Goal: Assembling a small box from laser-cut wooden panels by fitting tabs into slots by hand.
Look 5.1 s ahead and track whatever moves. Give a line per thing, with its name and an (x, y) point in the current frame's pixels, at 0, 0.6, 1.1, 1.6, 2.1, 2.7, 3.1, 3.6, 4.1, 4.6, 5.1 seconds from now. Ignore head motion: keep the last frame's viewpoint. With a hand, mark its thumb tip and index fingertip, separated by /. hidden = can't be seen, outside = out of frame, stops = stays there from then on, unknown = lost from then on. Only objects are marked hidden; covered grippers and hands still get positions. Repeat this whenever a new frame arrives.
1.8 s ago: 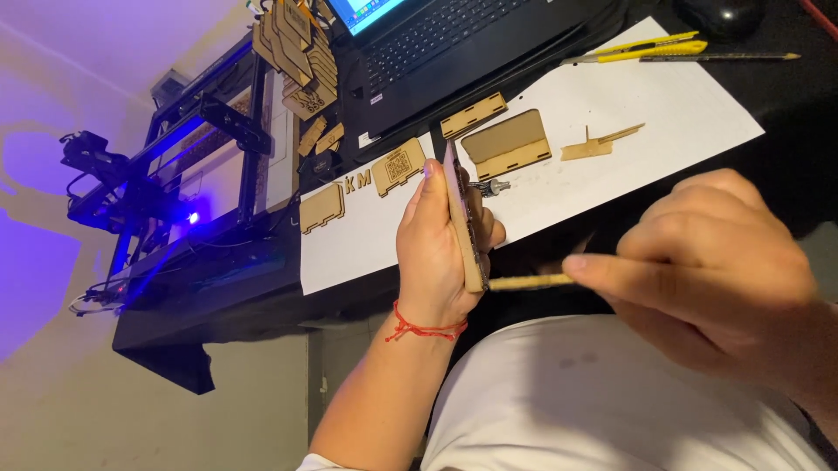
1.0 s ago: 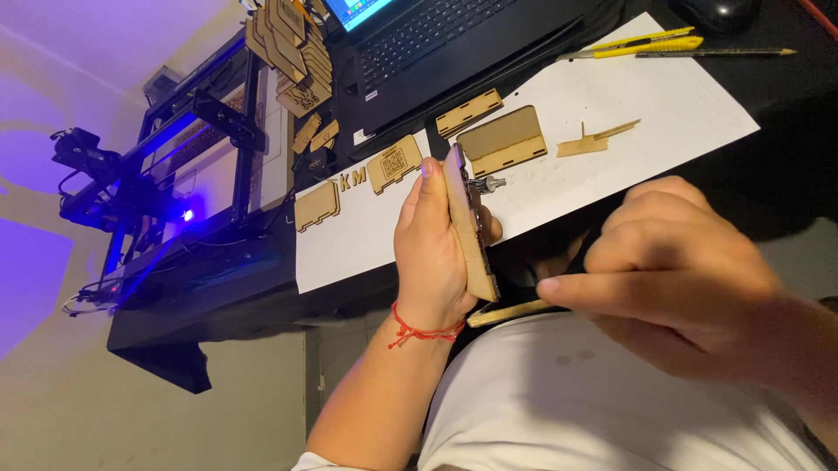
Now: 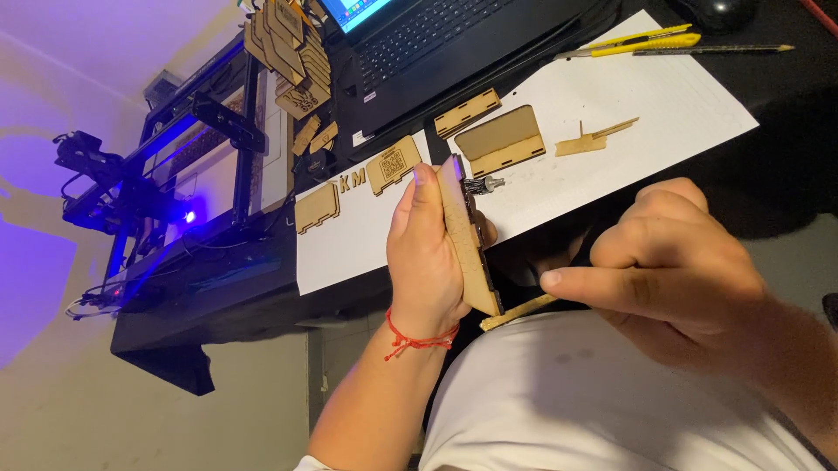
tabbed wooden panel: (469, 235) (460, 243) (459, 228) (455, 256) (461, 258) (460, 260) (462, 261) (462, 264) (466, 270) (472, 276) (472, 289)
thin wooden stick: (525, 309) (531, 293) (528, 298) (524, 304) (516, 290) (514, 290) (516, 283) (521, 279) (520, 278) (529, 263) (526, 274)
left hand: (418, 167)/(454, 194) (414, 169)/(449, 200) (415, 167)/(452, 184) (417, 170)/(462, 201) (426, 170)/(468, 201) (433, 171)/(470, 209) (433, 173)/(473, 210) (433, 175)/(472, 212) (439, 177)/(474, 215) (448, 180)/(489, 211) (453, 192)/(488, 227)
right hand: (586, 274)/(550, 282) (589, 280)/(556, 276) (639, 201)/(620, 184) (577, 285)/(551, 275) (583, 268)/(549, 273) (579, 266)/(547, 273) (585, 258)/(548, 267) (593, 257)/(554, 266) (589, 261)/(554, 271) (598, 255)/(562, 251) (596, 274)/(554, 261)

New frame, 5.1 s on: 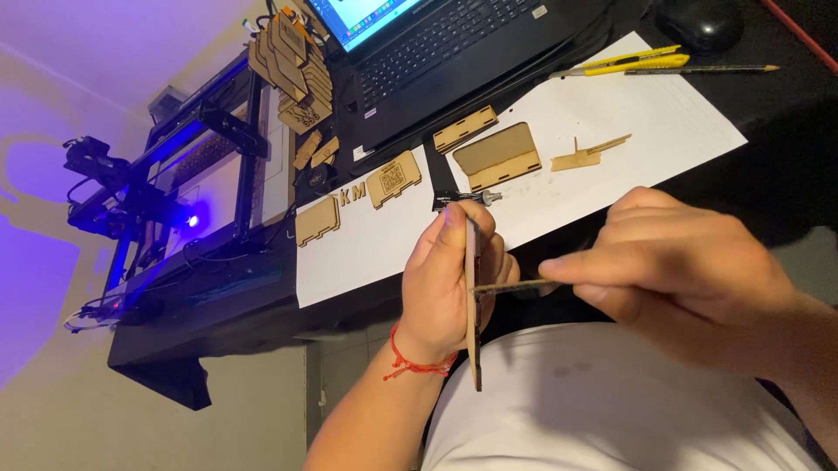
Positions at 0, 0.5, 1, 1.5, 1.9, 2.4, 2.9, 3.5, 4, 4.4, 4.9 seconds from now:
tabbed wooden panel: (471, 301) (475, 302) (475, 309) (482, 307) (505, 306) (481, 297) (524, 365) (513, 368) (501, 360) (498, 359) (492, 359)
thin wooden stick: (524, 285) (534, 244) (539, 266) (541, 263) (534, 284) (546, 261) (516, 287) (517, 308) (539, 298) (551, 294) (557, 292)
left hand: (453, 206)/(487, 240) (466, 209)/(500, 254) (463, 212)/(494, 255) (450, 216)/(492, 241) (447, 226)/(482, 256) (428, 215)/(470, 252) (505, 280)/(526, 313) (476, 279)/(498, 318) (459, 274)/(485, 307) (459, 272)/(482, 310) (452, 269)/(480, 312)
right hand: (591, 286)/(550, 273) (595, 226)/(573, 231) (601, 245)/(578, 249) (595, 246)/(577, 252) (584, 291)/(539, 284) (596, 267)/(566, 256) (570, 308)/(530, 280) (557, 304)/(542, 306) (604, 274)/(564, 285) (610, 267)/(574, 281) (601, 277)/(580, 284)

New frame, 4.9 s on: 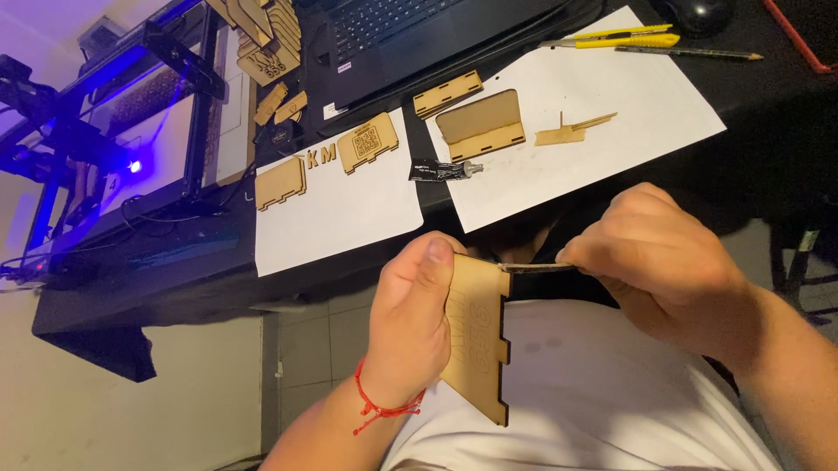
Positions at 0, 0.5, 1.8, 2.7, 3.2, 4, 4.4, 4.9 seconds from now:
tabbed wooden panel: (474, 335) (468, 337) (471, 337) (468, 329) (459, 330) (459, 332) (457, 330) (448, 328)
thin wooden stick: (543, 268) (562, 241) (520, 279) (516, 288) (496, 289) (500, 298) (501, 299) (511, 286)
left hand: (438, 239)/(464, 286) (430, 239)/(457, 281) (425, 246)/(450, 280) (404, 274)/(429, 290) (392, 270)/(420, 297) (391, 273)/(418, 298) (387, 274)/(414, 297) (376, 296)/(405, 301)
right hand: (591, 254)/(567, 260) (612, 266)/(555, 233) (541, 289)/(515, 285) (534, 301)/(511, 308) (522, 297)/(490, 292) (528, 302)/(496, 301) (533, 305)/(495, 297) (548, 289)/(514, 279)

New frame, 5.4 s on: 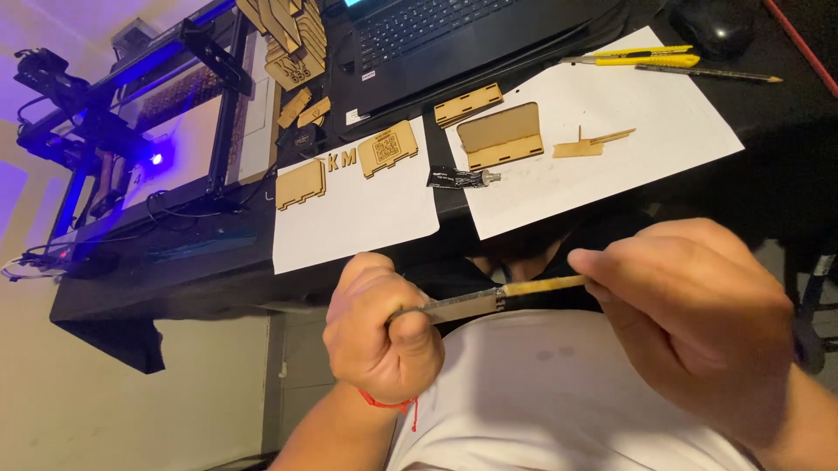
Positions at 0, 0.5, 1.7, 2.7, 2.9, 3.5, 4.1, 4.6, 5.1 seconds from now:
tabbed wooden panel: (456, 309) (463, 299) (420, 287) (433, 314) (434, 314) (434, 317) (415, 309) (434, 313) (435, 314)
thin wooden stick: (546, 284) (600, 310) (535, 248) (516, 276) (515, 276) (518, 276) (520, 260) (513, 276) (514, 272)
left hand: (411, 320)/(419, 311) (422, 320)/(430, 312) (374, 234)/(398, 257) (403, 239)/(428, 256) (402, 238)/(428, 255) (403, 241)/(428, 258) (385, 238)/(410, 255) (406, 237)/(433, 254) (408, 240)/(432, 257)
right hand: (599, 273)/(582, 260) (646, 280)/(633, 281) (570, 270)/(546, 282) (548, 267)/(523, 265) (548, 269)/(523, 267) (570, 258)/(548, 262) (564, 249)/(548, 246) (547, 257)/(535, 259) (556, 250)/(538, 255)

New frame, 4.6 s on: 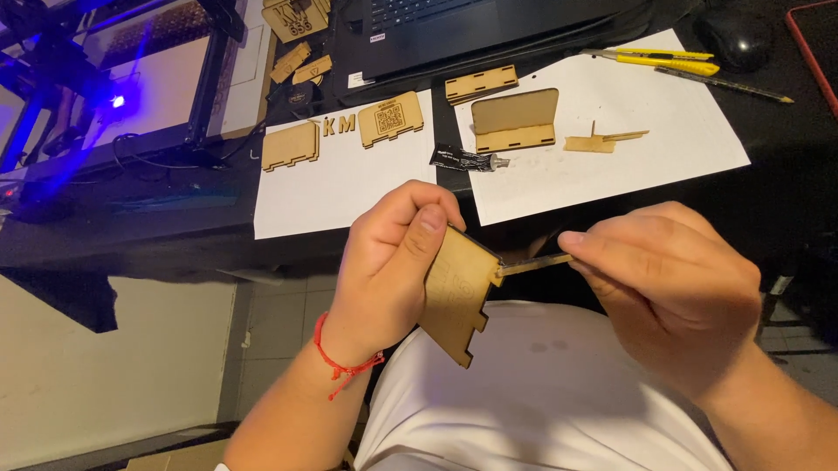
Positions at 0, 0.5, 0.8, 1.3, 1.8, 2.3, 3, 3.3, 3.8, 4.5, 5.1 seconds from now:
tabbed wooden panel: (456, 293) (455, 295) (454, 295) (402, 280) (374, 213) (386, 206) (502, 136) (511, 95) (503, 106) (500, 116) (500, 114)
thin wooden stick: (540, 263) (539, 258) (538, 257) (552, 231) (558, 222) (613, 209) (573, 63) (613, 39) (564, 106) (564, 114) (569, 125)
left hand: (435, 208)/(457, 230) (436, 211)/(456, 234) (434, 213)/(456, 234) (372, 193)/(398, 215) (338, 160)/(353, 169) (372, 160)/(375, 155) (526, 80)/(518, 79) (490, 100)/(489, 101) (498, 118)/(475, 125) (498, 127)/(475, 127) (470, 127)/(471, 139)
right hand: (578, 246)/(566, 247) (587, 239)/(568, 243) (591, 237)/(565, 242) (588, 238)/(572, 230) (591, 250)/(572, 245) (625, 235)/(608, 232) (536, 122)/(536, 100) (562, 94)/(572, 80) (571, 115)/(556, 107) (576, 119)/(552, 107) (568, 116)/(559, 107)

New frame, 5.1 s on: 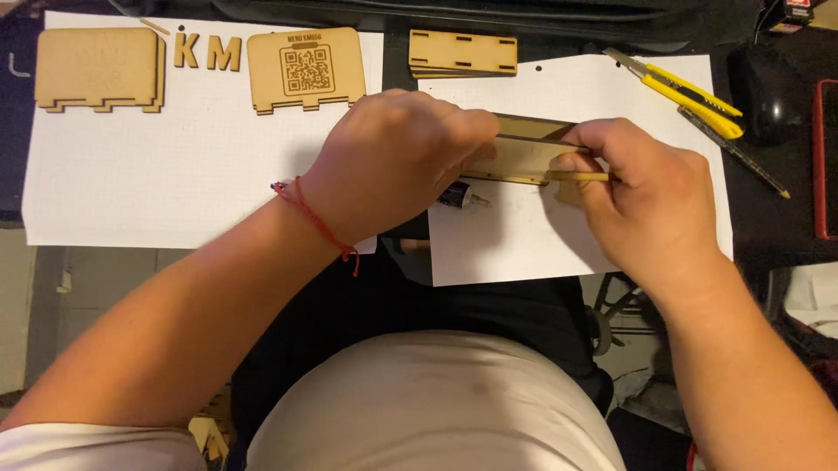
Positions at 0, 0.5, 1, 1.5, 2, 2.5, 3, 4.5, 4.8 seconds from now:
tabbed wooden panel: (511, 158) (514, 162) (516, 162) (515, 159) (513, 162) (515, 165) (521, 188) stops
thin wooden stick: (580, 175) (583, 186) (576, 189) (578, 188) (568, 183) (653, 214) (775, 415) outside outside
left hand: (443, 138)/(444, 163) (480, 145)/(469, 148) (467, 149)/(459, 155) (450, 151)/(460, 157) (447, 156)/(465, 155) (460, 144)/(455, 167) outside outside outside
right hand: (582, 161)/(574, 144) (583, 168)/(573, 150) (604, 190)/(562, 151) (579, 173)/(562, 147) (588, 178)/(560, 148) (608, 258)/(641, 203) outside/(739, 410) outside outside

